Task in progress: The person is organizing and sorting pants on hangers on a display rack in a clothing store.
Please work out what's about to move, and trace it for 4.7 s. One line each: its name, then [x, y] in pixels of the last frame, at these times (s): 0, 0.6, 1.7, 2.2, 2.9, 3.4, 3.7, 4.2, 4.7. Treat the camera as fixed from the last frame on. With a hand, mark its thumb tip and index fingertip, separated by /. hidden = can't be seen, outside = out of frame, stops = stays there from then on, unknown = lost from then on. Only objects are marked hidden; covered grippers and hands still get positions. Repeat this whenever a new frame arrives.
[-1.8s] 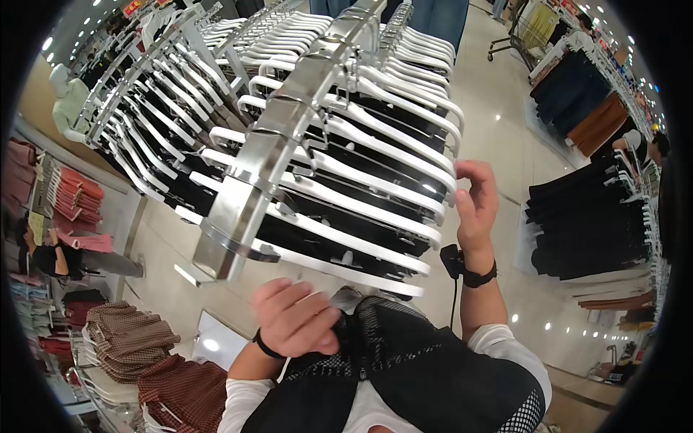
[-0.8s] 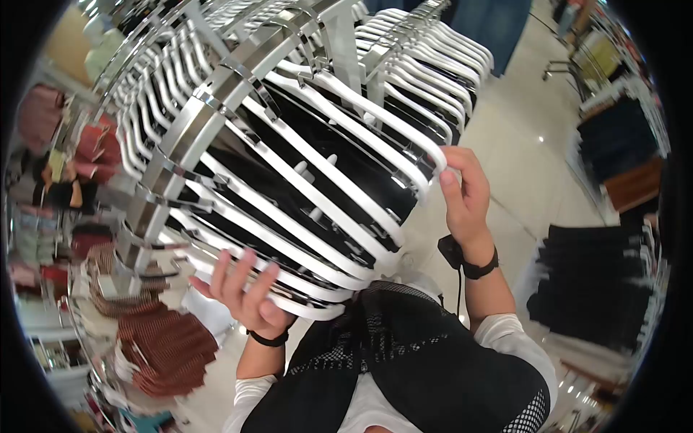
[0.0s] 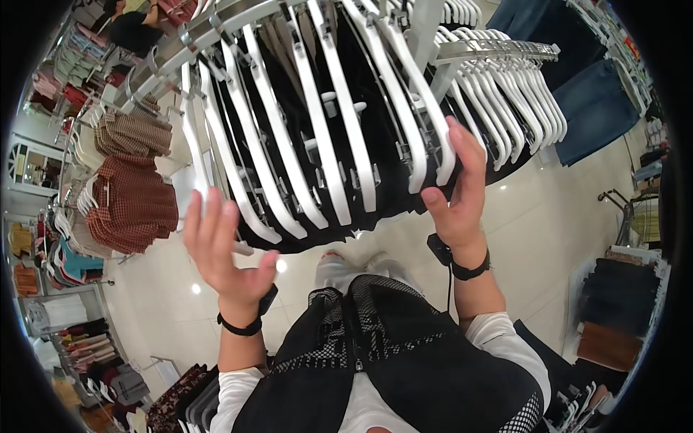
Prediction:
black pants on white clip hanger: [198, 162] [185, 142] [185, 142] [189, 136] [197, 150] [222, 145] [265, 155] stops
black pants on white hanger: [422, 97] [387, 73] [397, 82] [418, 84] [411, 56] [407, 81] [407, 81] hidden hidden
left hand: [278, 247]/[228, 199] [259, 239]/[260, 196] [264, 254]/[286, 216] [293, 226]/[285, 206] [278, 211]/[299, 181] [253, 232]/[255, 211] [168, 235]/[166, 200] [159, 214]/[156, 200] [149, 177]/[148, 168]
right hand: [419, 190]/[451, 129] [378, 239]/[379, 194] [369, 179]/[446, 139] [369, 179]/[440, 135] [371, 178]/[402, 118] [364, 248]/[374, 231] [191, 322]/[176, 326] [210, 192]/[204, 159] [187, 145]/[186, 120]

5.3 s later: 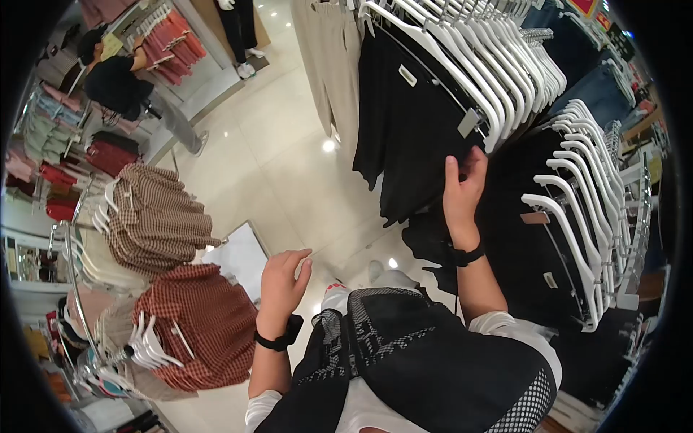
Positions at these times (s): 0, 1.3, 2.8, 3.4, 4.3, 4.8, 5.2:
black pants on white clip hanger: [520, 260] [520, 260] [520, 260] [528, 265] [551, 298] [580, 309] [571, 316]
left hand: [309, 262]/[308, 253] [369, 78]/[366, 58] [370, 177]/[367, 171] [464, 232]/[466, 227] [447, 243]/[443, 243] [463, 300]/[465, 273] [454, 294]/[451, 272]
right hand: [447, 159]/[470, 144] [459, 166]/[469, 160] [431, 229]/[447, 222] [488, 312]/[500, 308] [526, 330]/[532, 326] [512, 320]/[515, 313] [503, 325]/[502, 306]

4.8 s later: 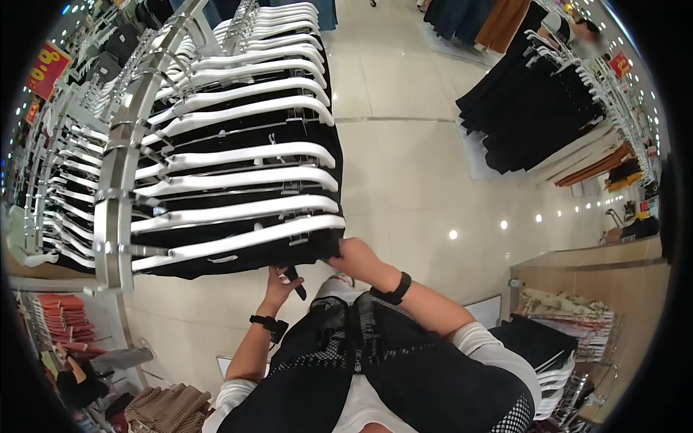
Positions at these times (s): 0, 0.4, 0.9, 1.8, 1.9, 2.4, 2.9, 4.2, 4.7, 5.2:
black pants on white clip hanger: [238, 254] [247, 264] [246, 227] stops
left hand: [301, 278]/[282, 259] [304, 275]/[287, 262] [296, 267]/[294, 271] [350, 84]/[341, 73] [337, 62]/[329, 50] [313, 43]/[300, 34] [311, 32]/[289, 24] [298, 41]/[275, 47] [297, 44]/[274, 44] [297, 47]/[273, 46]
right hand: [325, 262]/[329, 247] [323, 275]/[307, 261] [374, 199]/[362, 194] [404, 106]/[394, 107] [394, 94]/[385, 95] [338, 25]/[327, 18] [320, 21]/[306, 17] [303, 12]/[284, 6] stops

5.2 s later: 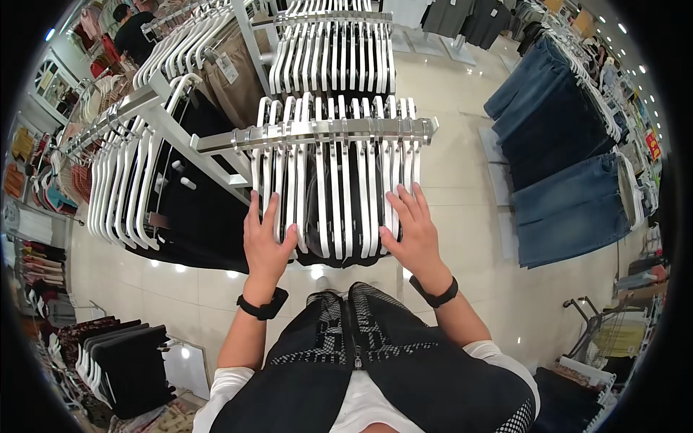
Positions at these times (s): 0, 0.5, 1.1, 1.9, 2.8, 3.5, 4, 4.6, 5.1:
left hand: [291, 228]/[275, 195] [285, 227]/[274, 195] [286, 227]/[273, 196] [291, 234]/[279, 203] [289, 231]/[290, 207] [315, 246]/[294, 224] [334, 286]/[311, 272] [375, 282]/[355, 271] [432, 221]/[416, 200]
right hand: [386, 229]/[391, 196] [389, 230]/[393, 196] [390, 228]/[393, 196] [382, 224]/[389, 194] [396, 221]/[402, 190] [402, 237]/[388, 203] [404, 237]/[391, 209] [441, 245]/[433, 221] [491, 199]/[487, 178]

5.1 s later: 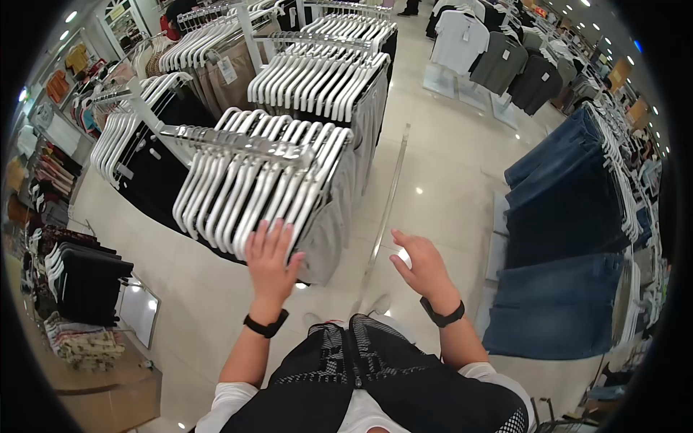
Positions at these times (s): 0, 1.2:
left hand: [300, 252]/[287, 226] [391, 125]/[388, 110]
right hand: [393, 258]/[394, 233] [445, 173]/[443, 165]

